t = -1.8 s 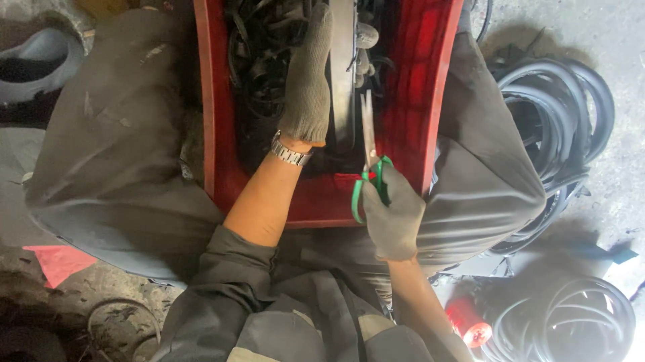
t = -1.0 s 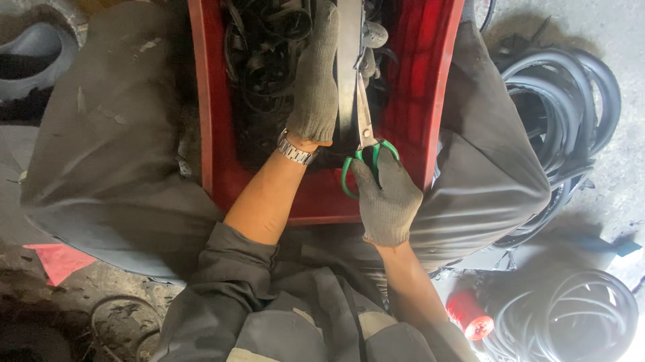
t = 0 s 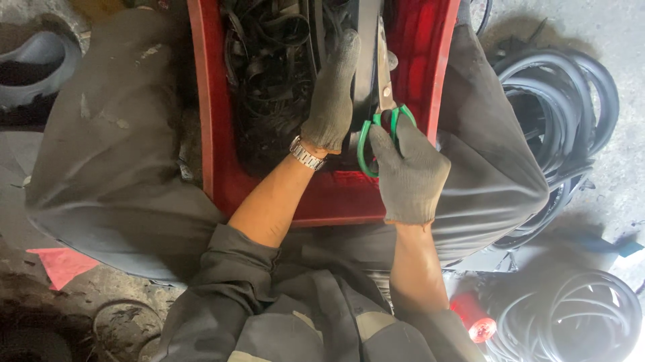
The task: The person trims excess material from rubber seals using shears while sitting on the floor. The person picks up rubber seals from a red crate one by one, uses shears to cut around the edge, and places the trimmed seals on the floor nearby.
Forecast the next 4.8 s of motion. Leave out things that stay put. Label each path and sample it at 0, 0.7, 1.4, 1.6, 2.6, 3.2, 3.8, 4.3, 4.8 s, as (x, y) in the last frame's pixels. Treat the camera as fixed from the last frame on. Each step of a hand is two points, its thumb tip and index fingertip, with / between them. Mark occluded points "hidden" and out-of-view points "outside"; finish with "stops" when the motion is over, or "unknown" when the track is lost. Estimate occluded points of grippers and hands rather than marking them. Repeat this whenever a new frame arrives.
green-handled shears: (386, 99) (405, 58) (367, 153) (370, 154) (382, 114) (403, 77) (404, 165) (378, 153) (359, 154)
black rubber seal ring: (365, 60) (378, 57) (338, 70) (346, 71) (357, 70) (375, 72) (391, 98) (338, 71) (338, 63)
left hand: (347, 42)/(382, 45) (361, 63)/(376, 54) (313, 10)/(356, 20) (321, 12)/(359, 24) (338, 31)/(375, 47) (347, 58)/(369, 50) (366, 68)/(425, 68) (318, 15)/(358, 30) (312, 13)/(347, 29)
right hand: (376, 129)/(389, 110) (397, 89)/(397, 81) (363, 179)/(373, 163) (364, 179)/(374, 162) (376, 144)/(387, 130) (401, 110)/(402, 97) (404, 178)/(397, 163) (373, 181)/(382, 156) (352, 178)/(366, 162)

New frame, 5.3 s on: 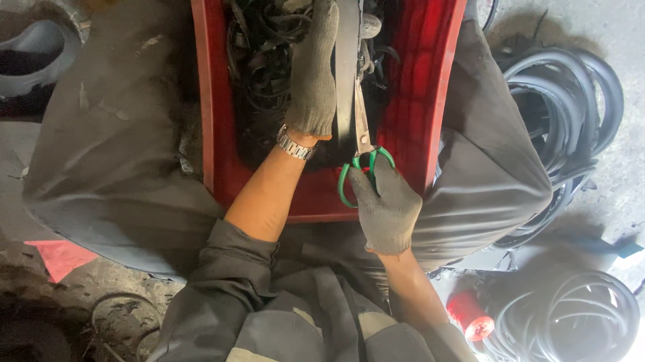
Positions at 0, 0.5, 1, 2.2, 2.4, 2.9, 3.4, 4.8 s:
green-handled shears: (364, 144) (373, 132) (413, 115) (370, 148) (371, 144) (375, 132) (385, 111) (398, 75)
black rubber seal ring: (347, 62) (355, 61) (372, 67) (354, 67) (354, 66) (356, 65) (364, 68) (372, 72)
left hand: (327, 20)/(362, 19) (339, 23)/(377, 36) (356, 36)/(389, 47) (335, 22)/(371, 29) (334, 24)/(372, 27) (338, 20)/(377, 31) (348, 35)/(381, 39) (346, 35)/(351, 51)
right hand: (355, 172)/(368, 156) (362, 163)/(375, 145) (404, 147)/(399, 132) (362, 172)/(375, 160) (363, 170)/(376, 156) (366, 159)/(381, 141) (377, 140)/(388, 122) (395, 108)/(401, 91)

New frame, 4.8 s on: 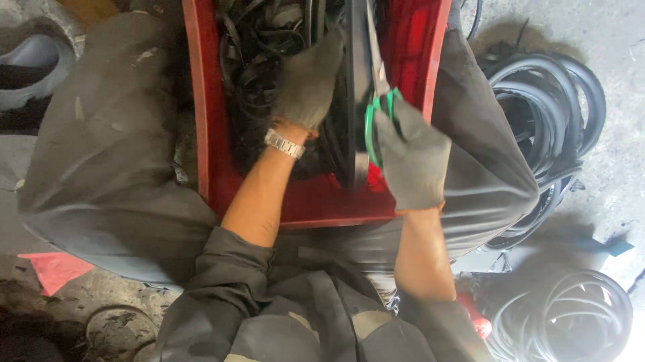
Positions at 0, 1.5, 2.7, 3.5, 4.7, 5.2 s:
green-handled shears: (381, 82) (361, 165) (356, 152) (359, 133) (370, 109) (379, 83)
black rubber seal ring: (358, 80) (328, 72) (330, 73) (334, 71) (351, 73) (357, 74)
left hand: (331, 46)/(337, 61) (302, 11)/(341, 45) (303, 26)/(342, 51) (309, 38)/(349, 49) (330, 48)/(369, 52) (343, 60)/(367, 63)
right hand: (380, 114)/(385, 97) (358, 185)/(370, 165) (349, 175)/(363, 155) (352, 159)/(364, 144) (364, 134)/(374, 118) (375, 111)/(382, 96)

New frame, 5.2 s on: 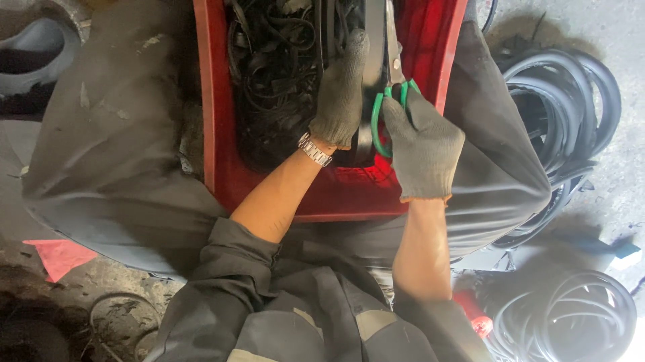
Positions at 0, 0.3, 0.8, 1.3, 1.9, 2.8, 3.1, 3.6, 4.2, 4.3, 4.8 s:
green-handled shears: (396, 72) (401, 53) (401, 40) (378, 155) (365, 150) (366, 150) (387, 141) (371, 157) (365, 81) (370, 77) (434, 50)
black rubber seal ring: (372, 62) (374, 61) (356, 62) (342, 62) (335, 60) (336, 62) stops
left hand: (358, 46)/(382, 52) (361, 46)/(371, 67) (337, 27)/(377, 40) (316, 10)/(359, 22) (307, 6)/(349, 34) (307, 2)/(349, 38) (318, 13)/(347, 31) (308, 2)/(355, 29) (309, 11)/(339, 12) (314, 12)/(348, 18) outside/(358, 27)
right hand: (389, 101)/(397, 86) (396, 84)/(399, 72) (404, 67)/(399, 58) (377, 178)/(381, 158) (363, 172)/(377, 155) (363, 174)/(374, 158) (380, 166)/(384, 149) (370, 180)/(379, 157) (344, 119)/(360, 101) (347, 114)/(363, 106) (397, 72)/(406, 83)

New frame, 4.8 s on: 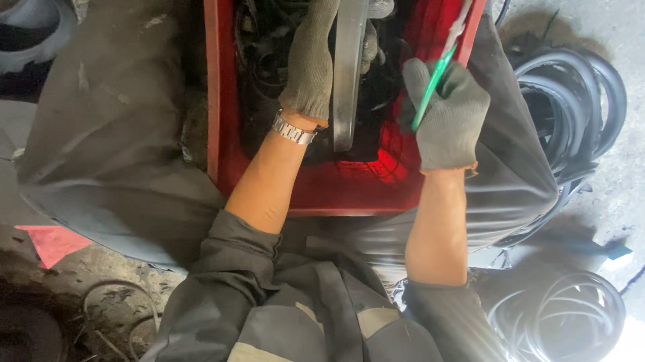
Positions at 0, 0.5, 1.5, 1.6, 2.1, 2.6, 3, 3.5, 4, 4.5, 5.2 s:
green-handled shears: (448, 48) (394, 107) (384, 178) (382, 173) (373, 161) (377, 154) (380, 145) (384, 134) (435, 92) (379, 166) (372, 152)
black rubber seal ring: (348, 60) (369, 69) (373, 75) (371, 73) (364, 70) (367, 70) (368, 71) (369, 70) (397, 78) (359, 75) (355, 73)
left hand: outside/(372, 21) (352, 32)/(366, 8) (365, 1)/(398, 30) (362, 1)/(389, 28) (350, 2)/(375, 34) (354, 6)/(381, 40) (356, 5)/(383, 42) (356, 17)/(383, 43) (386, 32)/(420, 38) outside/(372, 24) (336, 25)/(361, 22)
right hand: (409, 69)/(417, 81) (369, 144)/(382, 120) (381, 204)/(390, 181) (378, 201)/(392, 180) (365, 187)/(380, 169) (368, 179)/(385, 160) (371, 171)/(385, 156) (373, 162)/(387, 148) (428, 125)/(421, 109) (376, 189)/(382, 172) (364, 175)/(383, 158)

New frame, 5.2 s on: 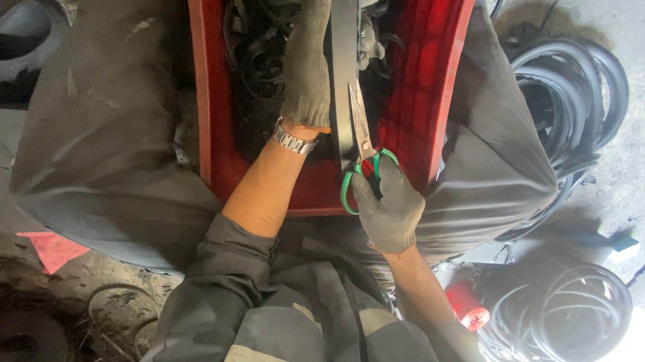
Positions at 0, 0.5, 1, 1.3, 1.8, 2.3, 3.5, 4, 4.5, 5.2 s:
green-handled shears: (366, 149) (362, 155) (360, 158) (359, 152) (363, 142) (360, 156) (368, 136) (384, 141) (379, 193) (362, 147)
black rubber seal ring: (345, 68) (343, 68) (341, 69) (340, 68) (343, 68) (340, 70) (354, 63) (349, 66) (384, 71) (348, 55)
left hand: (323, 18)/(350, 15) (321, 15)/(341, 19) (325, 22)/(332, 3) outside/(349, 16) (329, 3)/(359, 24) outside/(350, 22) (353, 21)/(369, 15) outside/(362, 11) (407, 42)/(412, 28) outside/(365, 12)
right hand: (359, 172)/(377, 154) (351, 180)/(380, 163) (348, 182)/(362, 169) (348, 177)/(371, 161) (353, 166)/(371, 155) (350, 177)/(367, 168) (355, 159)/(376, 148) (378, 167)/(375, 157) (373, 214)/(380, 198) (351, 167)/(371, 150)

